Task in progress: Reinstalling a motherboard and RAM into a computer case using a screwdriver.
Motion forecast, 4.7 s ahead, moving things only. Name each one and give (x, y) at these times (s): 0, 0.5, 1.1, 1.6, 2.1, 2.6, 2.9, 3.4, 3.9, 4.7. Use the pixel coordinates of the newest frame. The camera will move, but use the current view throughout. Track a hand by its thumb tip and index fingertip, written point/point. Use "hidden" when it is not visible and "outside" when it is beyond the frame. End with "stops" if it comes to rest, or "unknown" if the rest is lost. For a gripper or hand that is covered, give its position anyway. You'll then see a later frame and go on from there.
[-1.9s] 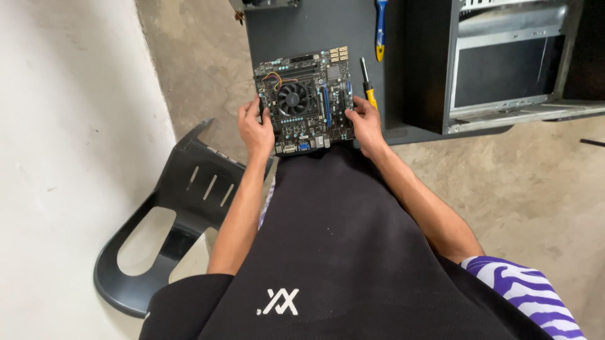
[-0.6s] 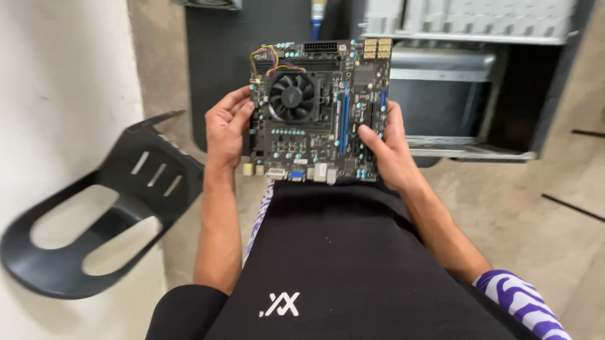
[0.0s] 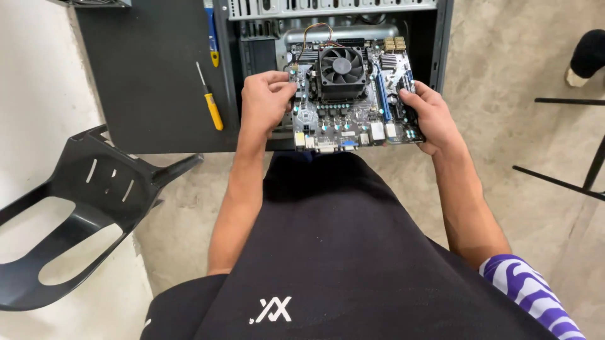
motherboard with CPU fan: (352, 94) (341, 81) (331, 79) (330, 82) (330, 92) (328, 95) (329, 94) (329, 93) (326, 92) (328, 96)
left hand: (294, 86)/(289, 78) (286, 77)/(286, 75) (288, 78)/(284, 69) (285, 76)/(283, 77) (279, 85)/(282, 81) (277, 90)/(279, 86) (275, 88)/(277, 86) (276, 76)/(277, 65) (312, 52)/(298, 45) (321, 55)/(292, 69)
right hand: (397, 91)/(392, 87) (389, 75)/(394, 68) (367, 86)/(385, 68) (362, 93)/(382, 78) (359, 101)/(378, 83) (356, 100)/(375, 85) (358, 103)/(376, 87) (358, 104)/(376, 86) (368, 60)/(363, 39) (374, 55)/(370, 49)

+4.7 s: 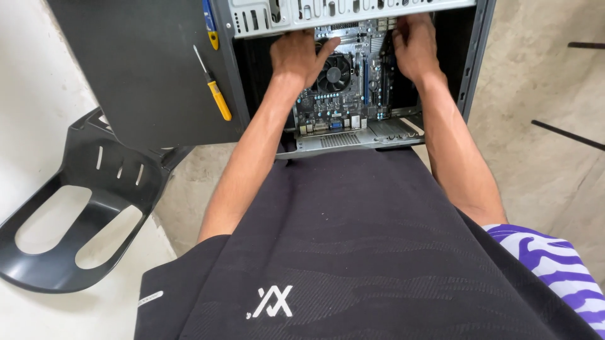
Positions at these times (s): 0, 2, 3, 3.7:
motherboard with CPU fan: (346, 79) (353, 96) stops
silver coin cell battery: hidden hidden (389, 50) (386, 85)
left hand: (341, 37)/(306, 52) outside (377, 58)/(358, 41) (350, 67)/(333, 54)
right hand: (401, 31)/(398, 24) (491, 177)/(493, 173) (404, 40)/(417, 37) (384, 84)/(389, 84)

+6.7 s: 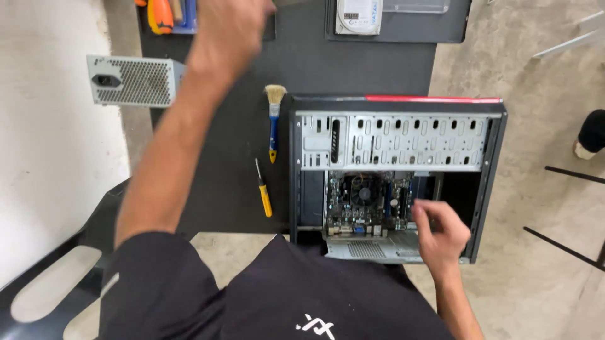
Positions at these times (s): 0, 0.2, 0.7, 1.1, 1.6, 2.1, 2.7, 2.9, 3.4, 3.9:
green RAM stick: hidden (399, 174) (407, 196) (384, 175) (362, 167) (363, 169) (362, 170) (362, 170) (366, 170) (369, 169)
right hand: (422, 208)/(418, 207) (440, 199)/(434, 191) (440, 198)/(441, 198) (414, 178)/(413, 179) (395, 168)/(392, 168) (392, 168)/(390, 169) (390, 171)/(389, 171) (387, 170)/(388, 169) (390, 171)/(389, 171) (400, 169)/(399, 170)

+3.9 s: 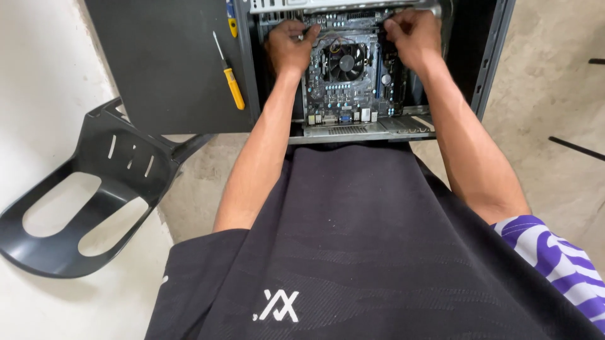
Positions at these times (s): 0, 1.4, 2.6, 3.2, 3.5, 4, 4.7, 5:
motherboard with CPU fan: (354, 72) (354, 72) (354, 72) (353, 68) (351, 68) (341, 69) (337, 67) (345, 64)
left hand: (316, 25)/(303, 25) (316, 29)/(311, 34) (318, 29)/(312, 42) (296, 63)/(302, 54) (318, 62)/(306, 43) (214, 84)/(212, 64) (217, 49)/(207, 49) (216, 11)/(200, 13)
right hand: (389, 20)/(388, 23) (372, 22)/(384, 27) (368, 25)/(384, 29) (366, 64)/(368, 45) (363, 79)/(367, 45) (358, 58)/(359, 39) (329, 82)/(339, 35) (311, 74)/(320, 39)

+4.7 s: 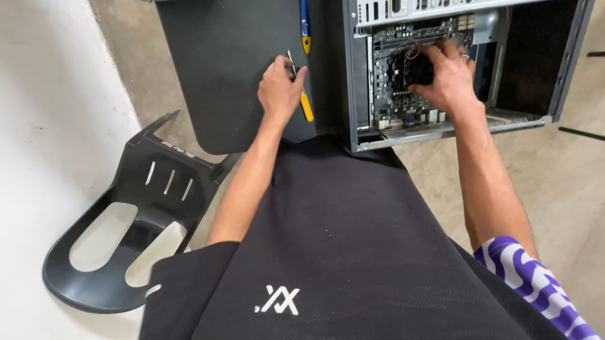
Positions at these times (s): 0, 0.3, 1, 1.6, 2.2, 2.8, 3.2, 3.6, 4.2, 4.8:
yellow-handled screwdriver: (302, 93) (302, 93) (303, 82) (502, 113) (483, 111) (387, 156) (355, 177) (341, 168) (321, 155) hidden
left hand: (302, 69)/(290, 70) (301, 35)/(287, 38) (279, 37)/(265, 21) outside unknown
right hand: (411, 90)/(421, 47) (407, 83)/(418, 50) (300, 72)/(294, 27) (498, 81)/(498, 76) (501, 85)/(485, 74) (418, 122)/(408, 119) (587, 4)/(561, 2) (448, 27)/(439, 15) (409, 41)/(416, 25) (407, 52)/(411, 19)

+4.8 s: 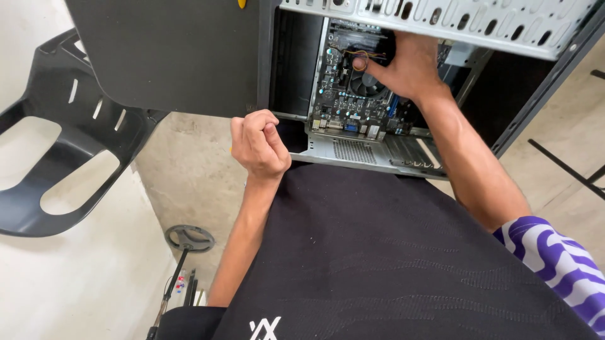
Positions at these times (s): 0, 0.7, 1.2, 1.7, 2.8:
motherboard with CPU fan: (371, 81) (375, 86) (375, 84) (373, 82) (363, 190)
left hand: (263, 127)/(272, 120) (267, 125)/(276, 119) (264, 126)/(275, 120) (267, 128)/(277, 122) (256, 204)/(269, 204)
right hand: (355, 60)/(378, 12) (359, 57)/(378, 22) (363, 57)/(382, 12) (361, 55)/(386, 21) (291, 246)/(286, 229)

